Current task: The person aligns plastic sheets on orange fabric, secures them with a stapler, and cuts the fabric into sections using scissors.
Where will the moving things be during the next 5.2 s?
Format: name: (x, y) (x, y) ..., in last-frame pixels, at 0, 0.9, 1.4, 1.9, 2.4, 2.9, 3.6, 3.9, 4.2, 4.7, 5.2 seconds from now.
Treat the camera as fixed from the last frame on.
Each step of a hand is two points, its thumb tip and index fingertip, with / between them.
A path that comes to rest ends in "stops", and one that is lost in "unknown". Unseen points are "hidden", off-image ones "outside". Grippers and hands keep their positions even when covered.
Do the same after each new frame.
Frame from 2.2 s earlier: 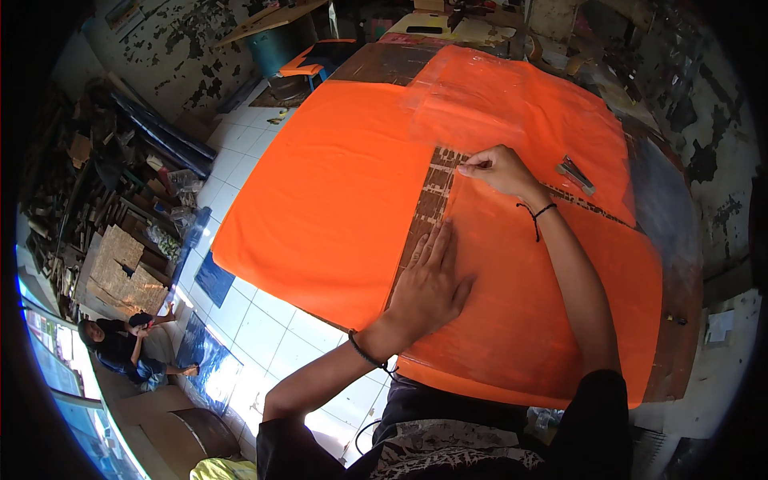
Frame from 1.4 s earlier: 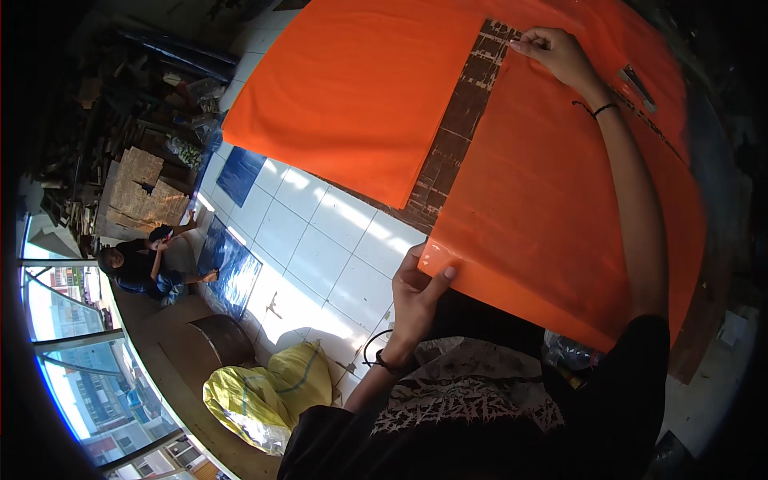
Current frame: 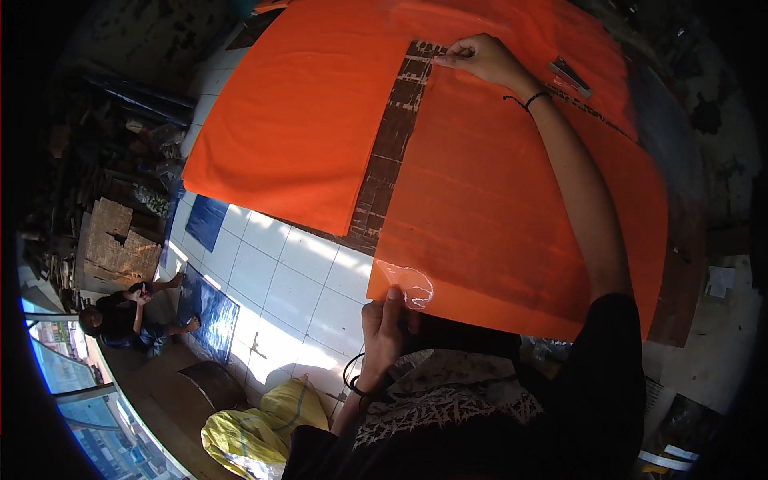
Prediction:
orange fabric with clear plastic overlay: (522, 204) (527, 197) (518, 200) (513, 210) (524, 228) (523, 228) (511, 230) (512, 230) (513, 227) (516, 223) (530, 209)
small metal stapler: (571, 77) (571, 77) (565, 72) (633, 157) (447, 356) (447, 344) (450, 344) (449, 344) (450, 343) (446, 341) (535, 349)
left hand: (390, 284)/(416, 301) (392, 287)/(415, 305) (410, 293)/(427, 307) (425, 298)/(438, 303) (442, 300)/(447, 312) stops
right hand: (439, 58)/(450, 59) outside (562, 70)/(567, 67) (651, 141)/(628, 127) (459, 356)/(441, 334) (463, 333)/(446, 313) (470, 323)/(453, 310) (470, 322)/(455, 307) (470, 319)/(453, 308) (465, 317)/(453, 307) (564, 348)/(563, 336)

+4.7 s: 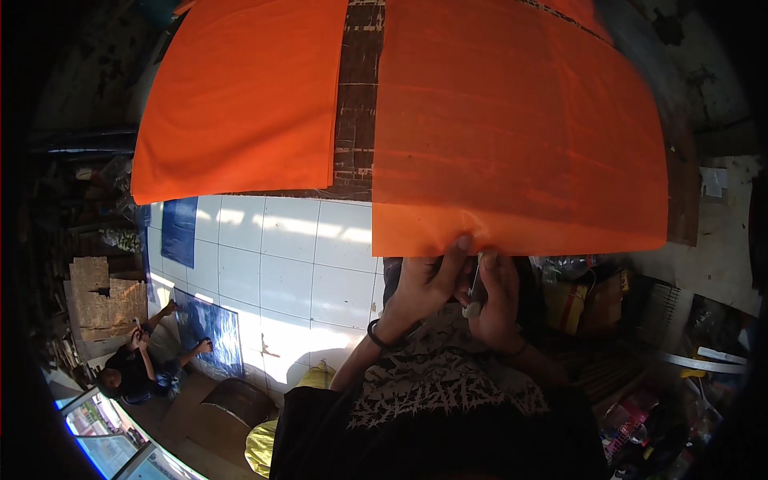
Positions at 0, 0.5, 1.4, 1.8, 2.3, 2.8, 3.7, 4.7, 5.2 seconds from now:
orange fabric with clear plastic overlay: (518, 132) (531, 113) (542, 113) (558, 71) (560, 43) (558, 101) (532, 97) (544, 115) (543, 117)
small metal stapler: (474, 282) (563, 269) (653, 249) (699, 233) hidden (670, 227) (577, 251) (546, 265) (544, 268)
left hand: (461, 237)/(470, 245) (409, 228)/(425, 225) outside/(374, 0) outside (388, 156)/(398, 156) (487, 227)/(499, 234) (461, 207)/(474, 228) (528, 223)/(532, 226) (532, 223)/(538, 230)
right hand: (490, 249)/(471, 242) (594, 261)/(586, 249) (649, 226)/(647, 226) (694, 201)/(694, 201) outside (692, 227)/(658, 195) (575, 238)/(570, 226) (574, 255)/(553, 241) (576, 256)/(548, 247)

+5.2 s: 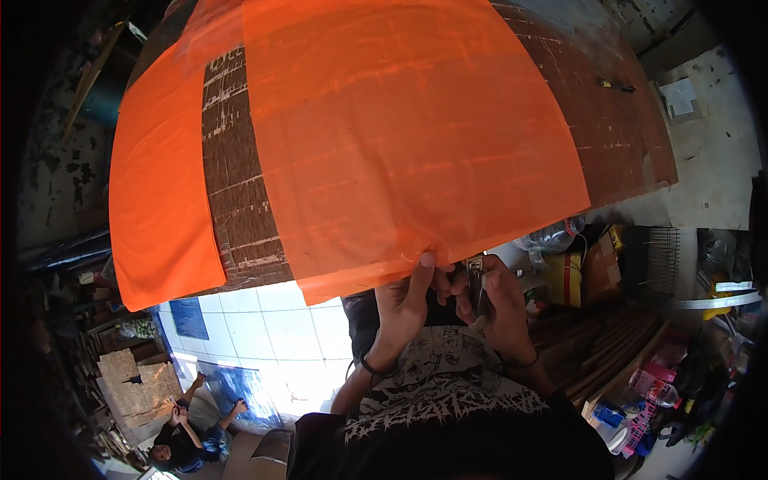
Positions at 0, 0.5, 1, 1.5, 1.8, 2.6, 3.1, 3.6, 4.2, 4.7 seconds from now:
orange fabric with clear plastic overlay: (408, 132) (404, 136) (399, 144) (399, 146) (402, 140) (424, 138) (460, 100) (324, 164) (339, 140) (348, 157)
small metal stapler: (475, 282) (468, 288) (469, 287) (470, 289) (470, 287) (616, 250) (648, 152) outside (567, 43) (572, 123)
left hand: (425, 251)/(442, 253) (433, 253)/(446, 256) (436, 253)/(451, 253) (436, 256)/(448, 259) (435, 251)/(448, 258) (275, 291)/(349, 239) (246, 107)/(243, 72) (366, 293)/(356, 271) (243, 290)/(232, 267) (380, 283)/(390, 267)
right hand: (493, 268)/(465, 263) (477, 253)/(451, 250) (478, 250)/(455, 244) (474, 253)/(458, 247) (470, 250)/(456, 242) (600, 234)/(596, 208) (623, 130)/(618, 101) outside (554, 44)/(549, 44) (550, 112)/(550, 105)

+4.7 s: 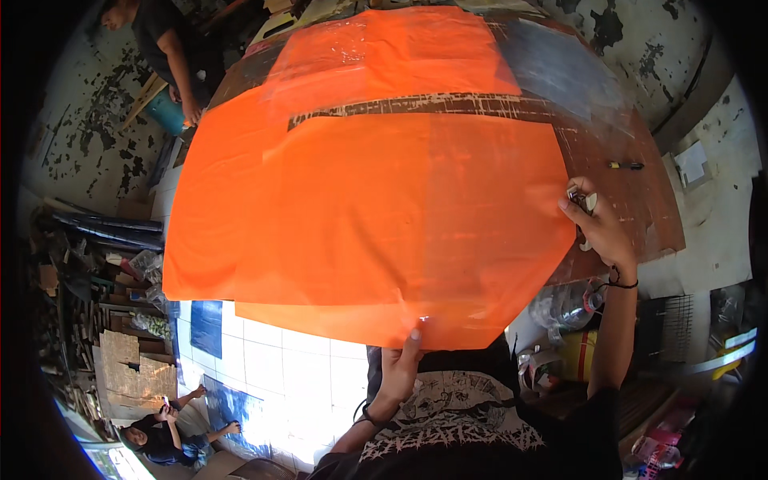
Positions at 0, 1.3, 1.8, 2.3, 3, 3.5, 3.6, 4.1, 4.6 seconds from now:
orange fabric with clear plastic overlay: (402, 222) (396, 230) (395, 232) (395, 235) (390, 246) (385, 244) (386, 239) (383, 223) (373, 223)
small metal stapler: (581, 206) (566, 289) (496, 359) (478, 358) (477, 355) (477, 354) (475, 353) (572, 314) (569, 269)
left hand: (410, 327)/(419, 318) (430, 319)/(447, 323) (448, 308)/(458, 325) (456, 324)/(466, 330) (466, 328)/(475, 322) (464, 324)/(474, 323) (462, 320)/(472, 320) (449, 327)/(452, 339) (355, 326)/(367, 333)
right hand: (562, 198)/(564, 192) (538, 289)/(550, 278) (509, 342)/(498, 333) (484, 334)/(471, 329) (485, 327)/(473, 322) (482, 325)/(471, 321) (483, 326)/(470, 319) (555, 298)/(563, 292) (543, 267)/(555, 263)

